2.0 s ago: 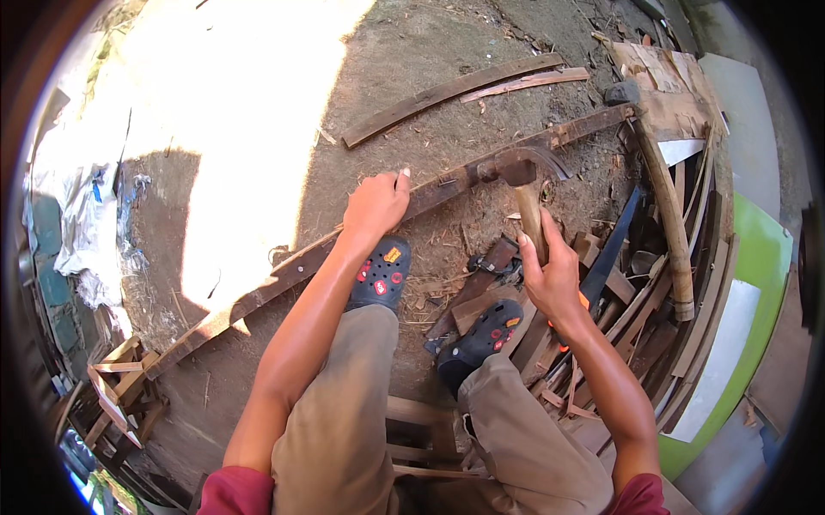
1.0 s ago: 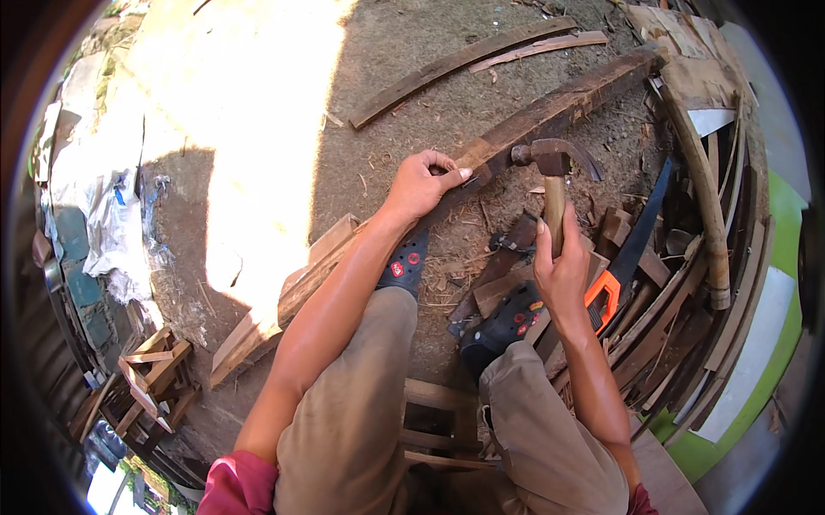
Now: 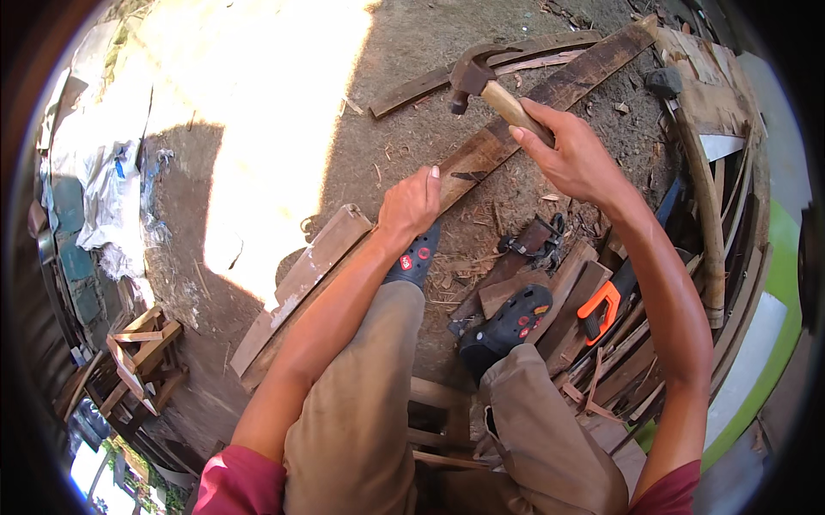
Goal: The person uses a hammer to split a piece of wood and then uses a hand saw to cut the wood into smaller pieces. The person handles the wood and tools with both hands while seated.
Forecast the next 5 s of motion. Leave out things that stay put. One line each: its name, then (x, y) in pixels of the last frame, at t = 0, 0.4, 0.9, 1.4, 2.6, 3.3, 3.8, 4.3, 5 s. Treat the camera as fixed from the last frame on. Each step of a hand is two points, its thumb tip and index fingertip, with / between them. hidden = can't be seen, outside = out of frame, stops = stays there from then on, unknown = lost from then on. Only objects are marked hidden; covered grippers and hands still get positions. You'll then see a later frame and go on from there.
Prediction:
long dark wooden plank: (451, 183) (449, 181) (448, 183) (450, 180) (442, 177) (439, 189) (435, 187) (431, 184) (436, 198)
claw hammer with wooden handle: (503, 103) (483, 107) (525, 190) (516, 234) (520, 271) (486, 250) (490, 239) (484, 262) (508, 241)
left hand: (437, 175)/(428, 182) (433, 173)/(426, 183) (433, 170)/(428, 181) (432, 170)/(425, 180) (446, 216)/(431, 161) (432, 171)/(427, 186) (425, 170)/(423, 182) (424, 164)/(421, 175) (427, 175)/(426, 186)
right hand: (516, 136)/(514, 113) (510, 145)/(504, 107) (542, 228)/(535, 179) (543, 264)/(529, 224) (525, 303)/(521, 283) (505, 263)/(511, 268) (513, 250)/(514, 257) (502, 289)/(497, 280) (547, 247)/(530, 243)

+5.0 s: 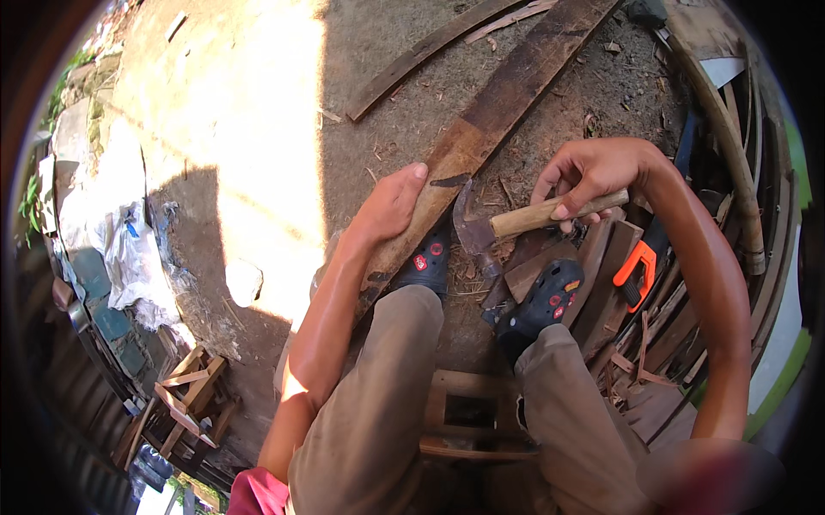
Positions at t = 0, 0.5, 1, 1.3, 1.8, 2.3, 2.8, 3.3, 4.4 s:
long dark wooden plank: (438, 187) (452, 202) (438, 203) (431, 211) (410, 201) (413, 200) (415, 203) (404, 194) (408, 194)
claw hammer with wooden handle: (520, 220) (527, 247) (585, 151) (592, 204) (502, 243) (486, 249) (487, 251) (494, 220) (504, 207)
left hand: (421, 166)/(427, 176) (435, 175)/(437, 187) (424, 182)/(418, 201) (417, 189)/(414, 209) (393, 175)/(394, 198) (396, 174)/(395, 199) (399, 176)/(397, 197) (387, 167)/(384, 200) (391, 167)/(387, 196)
right hand: (563, 220)/(545, 218) (592, 226)/(575, 241) (601, 69)/(609, 96) (620, 110)/(626, 145) (539, 178)/(543, 210) (535, 197)/(536, 224) (537, 202)/(537, 230) (556, 162)/(553, 192) (559, 152)/(560, 184)

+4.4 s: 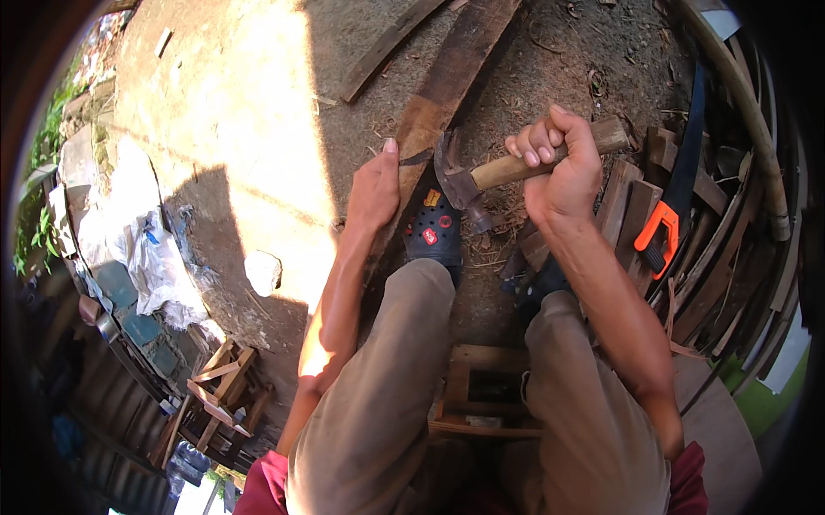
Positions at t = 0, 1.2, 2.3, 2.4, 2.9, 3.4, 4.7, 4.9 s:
long dark wooden plank: (411, 167) (412, 159) (394, 163) (393, 159) (397, 145) (403, 160) stops
claw hammer with wooden handle: (505, 170) (478, 54) (553, 143) (537, 154) (564, 171) (595, 214) (622, 225) (622, 227)
left hand: (390, 141)/(392, 171) (428, 178)/(403, 155) (423, 174)/(393, 173) (421, 171)/(391, 169) (409, 157)/(375, 145) (553, 153)/(549, 141) (596, 176)/(592, 164) (595, 174)/(591, 164)
right hand: (558, 107)/(563, 141) outside (575, 94)/(584, 135) (559, 133)/(553, 155) (610, 174)/(594, 170) (657, 201)/(643, 207) (648, 200)/(644, 213) (646, 200)/(642, 214)

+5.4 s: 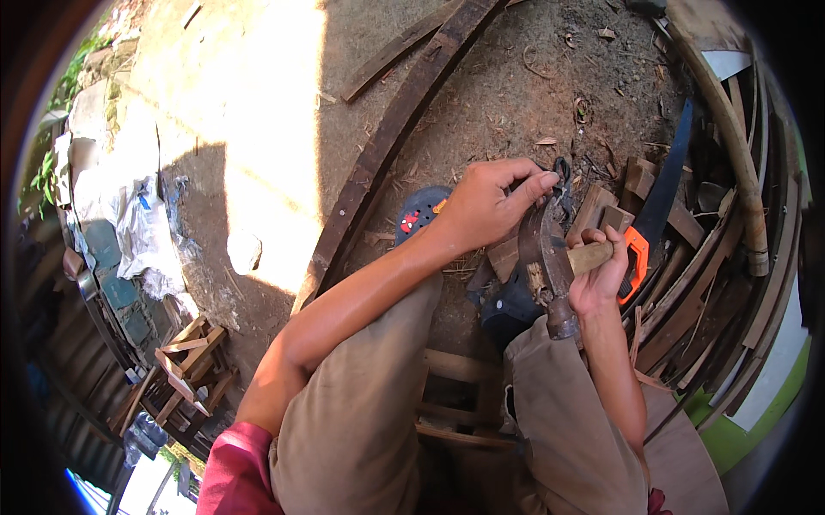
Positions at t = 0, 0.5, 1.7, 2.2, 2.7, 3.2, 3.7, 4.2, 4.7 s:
long dark wooden plank: (378, 152) (406, 106) (421, 70) (437, 75) (399, 120) (403, 119) (434, 104) (331, 163) (272, 114)
claw hammer with wooden handle: (580, 260) (541, 195) (537, 200) (642, 213) (629, 324) hidden hidden hidden hidden
left hand: (546, 183)/(540, 181) (418, 128)/(386, 114) (407, 128)/(377, 119) (410, 138)/(388, 106) (344, 155)/(355, 150) (361, 236)/(324, 198) (338, 288)/(316, 262) (252, 294)/(236, 248) (179, 205)/(175, 165)
right hand: (612, 226)/(602, 240) (588, 211)/(566, 198) (559, 224)/(556, 228) (656, 257)/(630, 257) (623, 339)/(613, 334) (548, 228)/(563, 187) (464, 79)/(448, 52) (563, 59)/(550, 8) (509, 77)/(501, 18)

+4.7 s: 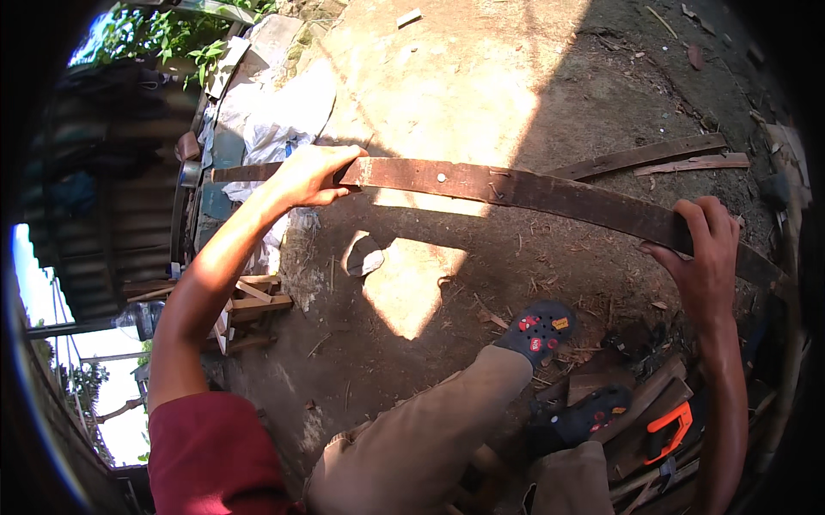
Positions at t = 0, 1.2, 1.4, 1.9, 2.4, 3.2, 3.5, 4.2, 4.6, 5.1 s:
long dark wooden plank: (503, 188) (556, 143) (555, 182) (549, 222) (531, 238) (492, 270) (475, 244) (476, 245) (494, 253) (537, 261)
left hand: (345, 190)/(363, 154) (566, 161)/(562, 108) (603, 188)/(584, 128) (575, 266)/(552, 215) (567, 282)/(549, 237) (499, 298)/(503, 265) (484, 265)/(482, 237) (566, 322)/(578, 284) (588, 334)/(605, 301) (595, 320)/(596, 285)
right hand: (663, 248)/(681, 202) (729, 228)/(738, 187) (726, 287)/(742, 251) (698, 336)/(716, 299) (688, 347)/(710, 317) (641, 378)/(656, 355) (609, 344)/(623, 317) (630, 356)/(649, 316) (676, 394)/(701, 369) (696, 401)/(721, 390)

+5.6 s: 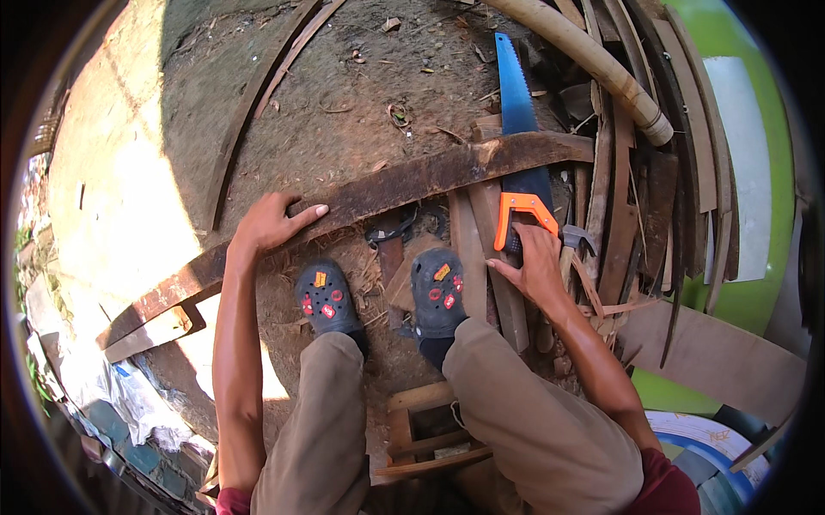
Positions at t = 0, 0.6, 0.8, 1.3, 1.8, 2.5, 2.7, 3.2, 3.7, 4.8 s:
long dark wooden plank: (277, 228) (297, 210) (290, 200) (315, 231) (317, 229) (316, 229) (314, 229) (316, 228) (314, 226) (316, 234)
hand saw with orange handle: (523, 174) (550, 196) (592, 267) (522, 236) (501, 266) (509, 301) (505, 288) (498, 290) (490, 209) (568, 300)
left hand: (323, 212)/(297, 211) (368, 207)/(357, 167) (361, 196)/(349, 155) (409, 203)/(380, 164) (456, 179)/(416, 178) (456, 178)/(415, 181) (451, 179)/(411, 183) (457, 180)/(414, 179) (462, 178)/(419, 174) (439, 172)/(411, 184)
right hand: (501, 254)/(516, 226) (543, 266)/(555, 271) (586, 340)/(582, 331) (531, 315)/(525, 325) (504, 342)/(505, 350) (519, 382)/(520, 391) (510, 365)/(512, 377) (508, 373)/(508, 378) (499, 292)/(500, 279) (558, 402)/(556, 406)

